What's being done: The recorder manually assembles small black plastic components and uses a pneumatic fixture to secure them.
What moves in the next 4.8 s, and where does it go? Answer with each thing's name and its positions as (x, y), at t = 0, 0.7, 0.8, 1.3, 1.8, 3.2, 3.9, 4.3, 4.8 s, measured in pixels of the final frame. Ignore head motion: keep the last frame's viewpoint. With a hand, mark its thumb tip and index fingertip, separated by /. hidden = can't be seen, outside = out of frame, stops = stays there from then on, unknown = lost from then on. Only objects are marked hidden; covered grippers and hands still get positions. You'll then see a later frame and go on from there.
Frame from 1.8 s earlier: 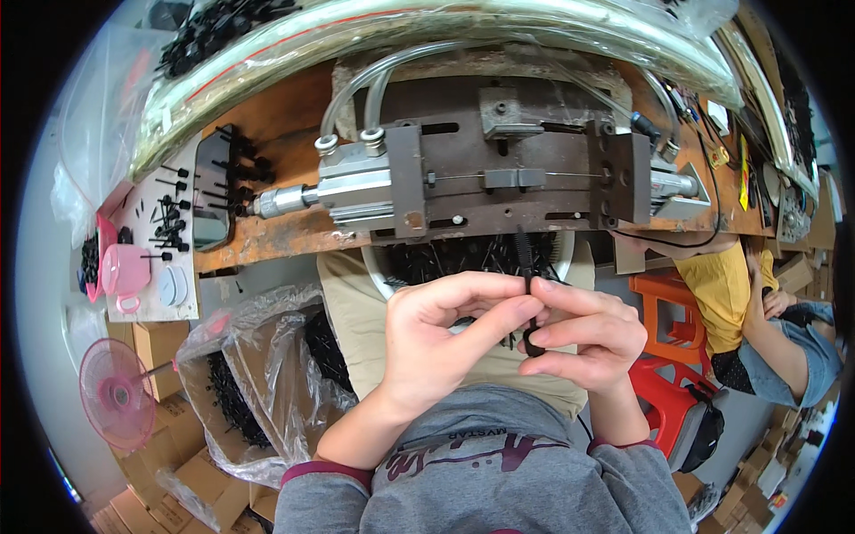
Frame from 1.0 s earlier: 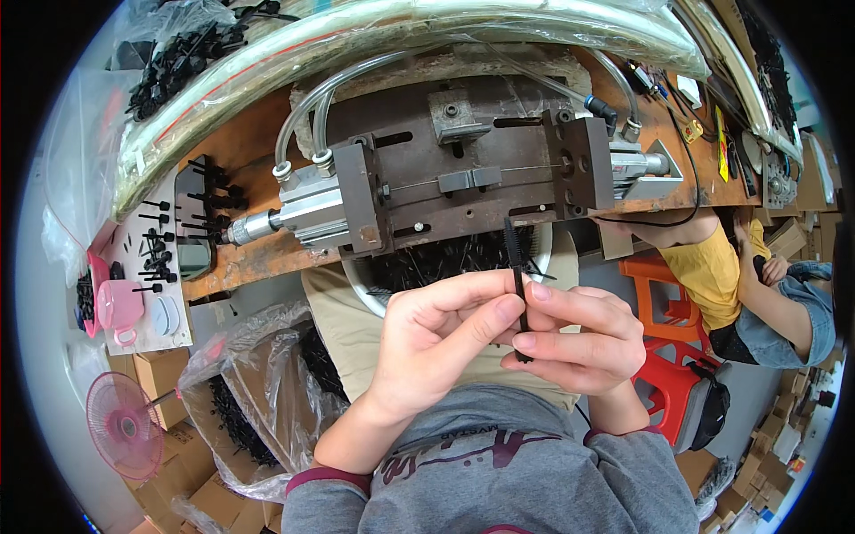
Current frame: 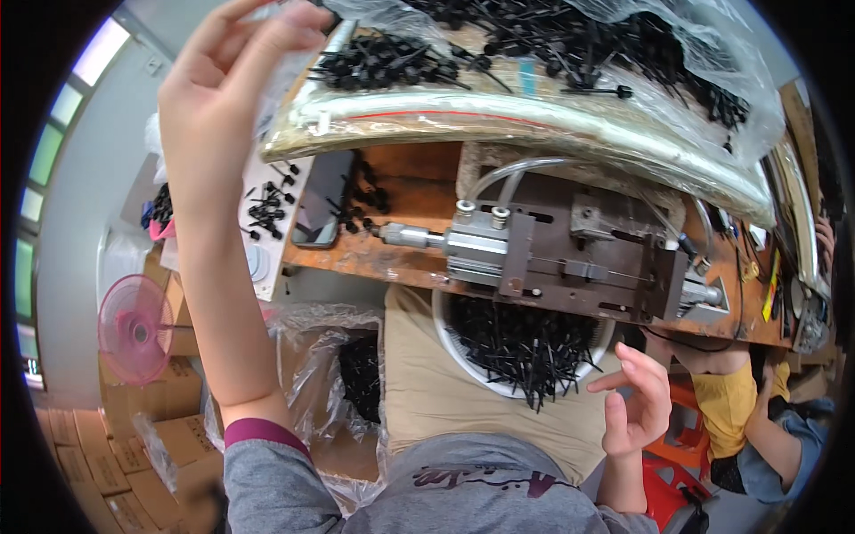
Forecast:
black mascara wand: hidden hidden hidden hidden (588, 281) (587, 261) (586, 259) (571, 326) hidden
black mascara wand: hidden (591, 92) (595, 96) (653, 117) (619, 269) (666, 302) (607, 307) (598, 273) (585, 261)
left hand: (295, 16)/outside (530, 364)/(554, 335) (528, 368)/(548, 340) (551, 388)/(566, 368) (588, 350)/(592, 315) (567, 331)/(580, 309) (560, 336)/(578, 310) (536, 387)/(555, 365) (545, 410)/(550, 386)
right hand: (607, 393)/(626, 363) (610, 83)/(592, 61) (616, 100)/(604, 82) (666, 123)/(668, 119) (593, 314)/(604, 308) (613, 356)/(655, 326) (595, 363)/(602, 336) (593, 348)/(596, 321) (581, 332)/(581, 311)

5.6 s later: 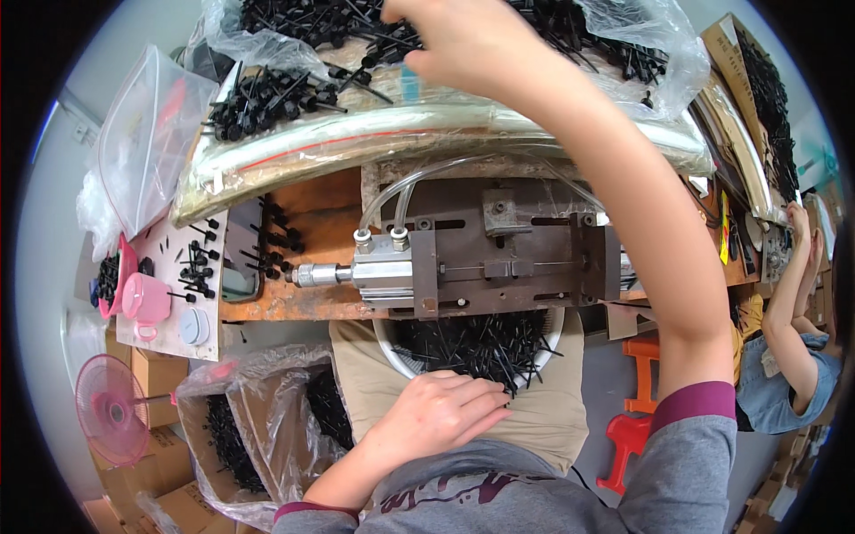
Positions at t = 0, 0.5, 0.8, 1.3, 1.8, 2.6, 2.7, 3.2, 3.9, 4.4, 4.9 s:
bunch of black mascara wands: hidden (421, 50) (473, 56) (547, 31) (619, 42) (585, 269) (605, 247) (640, 272) (556, 298) (599, 287) (595, 310)
black mascara wand: hidden hidden hidden hidden hidden (541, 344) (538, 334) (509, 256) (509, 279) hidden hidden
left hand: (502, 413)/(497, 402) (496, 415)/(491, 406) (500, 414)/(496, 404) (500, 411)/(500, 400) (503, 409)/(509, 391) (527, 395)/(530, 357) (525, 397)/(527, 359) (510, 329)/(511, 309) (546, 371)/(544, 331) (510, 336)/(511, 313) (529, 353)/(533, 312)
right hand: (415, 44)/(402, 25) (440, 53)/(422, 32) (488, 73)/(465, 40) (530, 31)/(540, 35) (623, 14)/(621, 15) (598, 253)/(581, 243) (623, 238)/(608, 221) (615, 292)/(631, 270) (547, 352)/(550, 318) (590, 312)/(599, 299) (591, 336)/(598, 324)

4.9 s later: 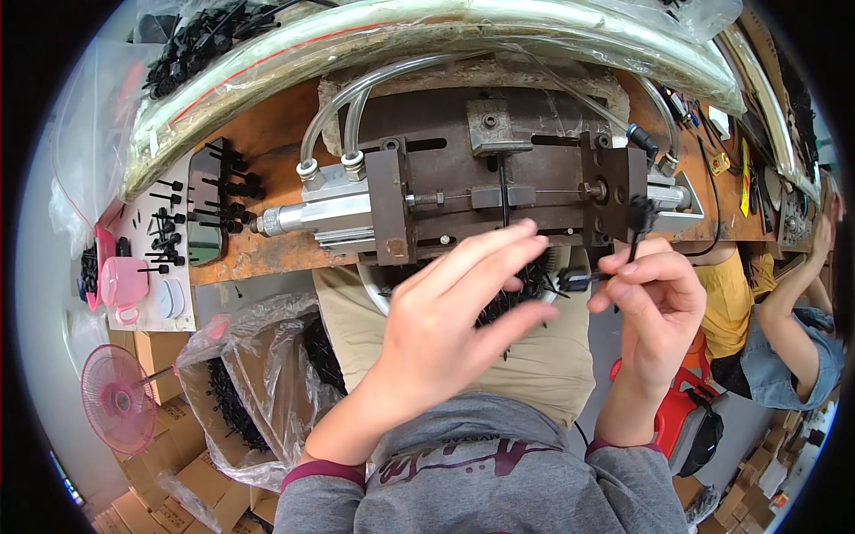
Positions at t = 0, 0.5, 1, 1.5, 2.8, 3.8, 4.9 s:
black mascara wand: hidden (686, 272) (666, 280) (513, 197) hidden hidden hidden
left hand: (532, 306)/(538, 254) (509, 295)/(515, 263) (501, 269)/(505, 249) (490, 368)/(497, 343) (466, 326)/(473, 305) (507, 313)/(522, 299) (482, 350)/(500, 296)
right hand: (611, 289)/(621, 275) (635, 271)/(700, 247) (685, 337)/(670, 230) (521, 284)/(528, 264) unknown

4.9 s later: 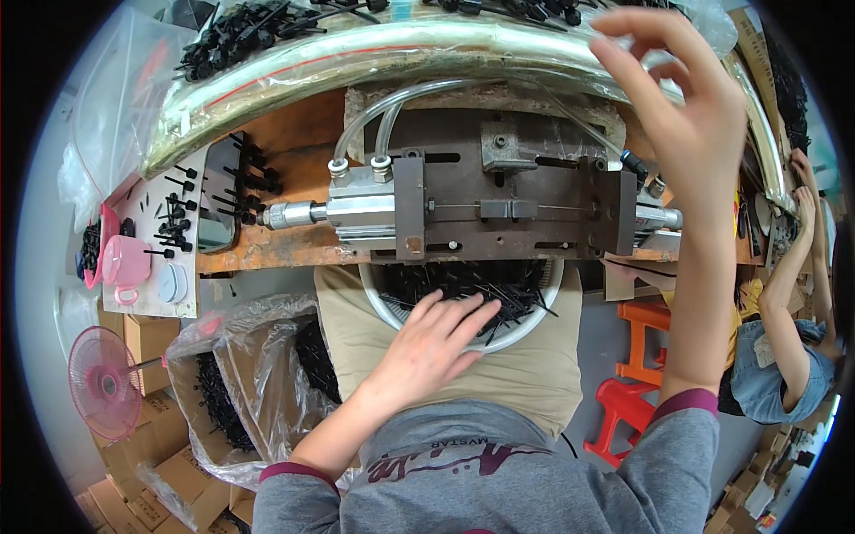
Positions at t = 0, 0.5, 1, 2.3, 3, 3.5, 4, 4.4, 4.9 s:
black mascara wand: hidden hidden (506, 6) (519, 296) (521, 300) (411, 306) (258, 326) (138, 286) (154, 259)
left hand: (477, 355)/(497, 303) (495, 370)/(521, 340) (494, 370)/(516, 345) (488, 367)/(503, 341) (490, 375)/(502, 350) (424, 361)/(409, 341) (301, 362)/(263, 347) (147, 290)/(143, 283) (159, 261)/(155, 260)
right hand: (607, 50)/(606, 34) outside outside (555, 251)/(522, 264) (549, 256)/(516, 261) (462, 151)/(425, 125) (97, 83)/(110, 64) (412, 212)/(389, 189) (497, 280)/(480, 264)

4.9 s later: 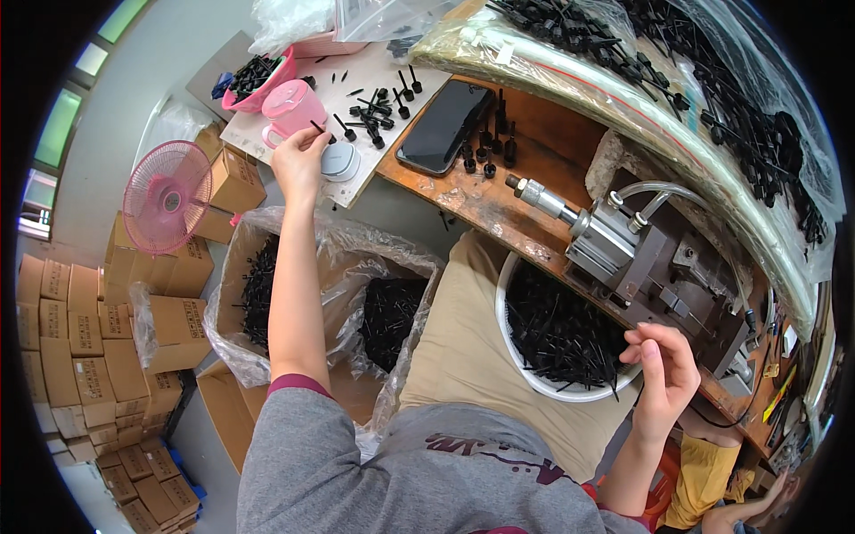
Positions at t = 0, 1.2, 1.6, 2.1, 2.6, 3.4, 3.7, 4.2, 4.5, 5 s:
bunch of black mascara wands: hidden (739, 130) (776, 154) (777, 153) hidden hidden hidden (761, 281) (760, 307) (749, 336)
black mascara wand: hidden hidden hidden hidden hidden hidden hidden (722, 277) (692, 325) (671, 290)
left hand: (325, 135)/(319, 131) (584, 356)/(626, 348) (578, 358)/(618, 343) (579, 365)/(622, 347) (589, 343)/(624, 319) (607, 368)/(650, 336) (652, 332)/(693, 300) (701, 293)/(720, 250) (648, 372)/(681, 334) (636, 349)/(649, 335)
right hand: (645, 345)/(641, 327) (741, 152)/(754, 124) (761, 166)/(783, 173) (765, 160)/(776, 162) (802, 140)/(801, 136) unknown

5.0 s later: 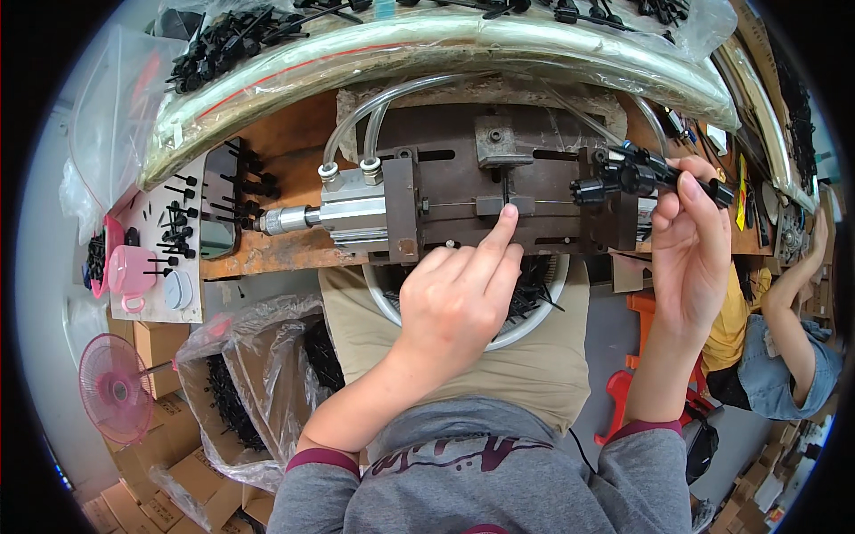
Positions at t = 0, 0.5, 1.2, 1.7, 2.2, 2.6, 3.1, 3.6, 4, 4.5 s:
bunch of black mascara wands: (641, 176) (618, 234) (566, 265) (482, 248) (434, 251) (425, 247) (463, 263) (448, 272) (443, 268) (436, 281)
black mascara wand: hidden hidden hidden (628, 240) (506, 194) (506, 192) hidden hidden hidden hidden
black mascara wand: hidden hidden hidden hidden hidden hidden (494, 269) (506, 190) (509, 215) hidden
left hand: (509, 275)/(508, 255) (508, 283)/(508, 252) (499, 297)/(529, 236) (477, 276)/(497, 256) (432, 271)/(459, 246) (431, 272)/(450, 241) (473, 295)/(488, 266) (463, 296)/(485, 276) (459, 300)/(482, 266) (473, 301)/(480, 277)
right hand: (692, 184)/(680, 152) (650, 223)/(648, 200) (585, 246)/(574, 233) (615, 271)/(613, 197) (518, 280)/(515, 260) (517, 277)/(515, 256) (516, 312)/(517, 284) (524, 286)/(521, 263) (520, 294)/(516, 266) (526, 299)/(534, 270)

